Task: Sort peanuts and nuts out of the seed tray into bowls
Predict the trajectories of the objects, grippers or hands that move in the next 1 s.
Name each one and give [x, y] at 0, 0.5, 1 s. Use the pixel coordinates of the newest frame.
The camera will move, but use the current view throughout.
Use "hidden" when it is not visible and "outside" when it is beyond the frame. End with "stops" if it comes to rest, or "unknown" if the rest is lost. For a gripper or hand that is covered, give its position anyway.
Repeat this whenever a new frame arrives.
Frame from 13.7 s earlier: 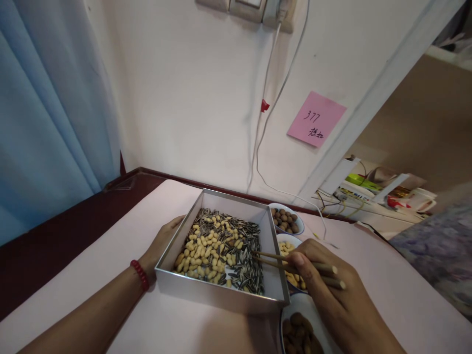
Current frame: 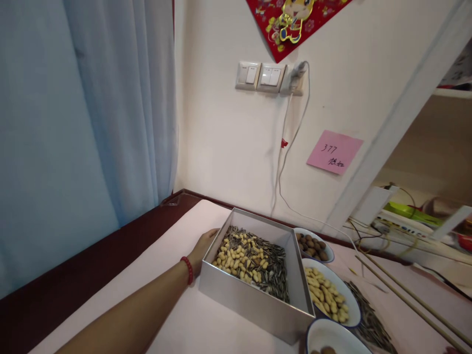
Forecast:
pair of wooden chopsticks: hidden [343, 284] [303, 257]

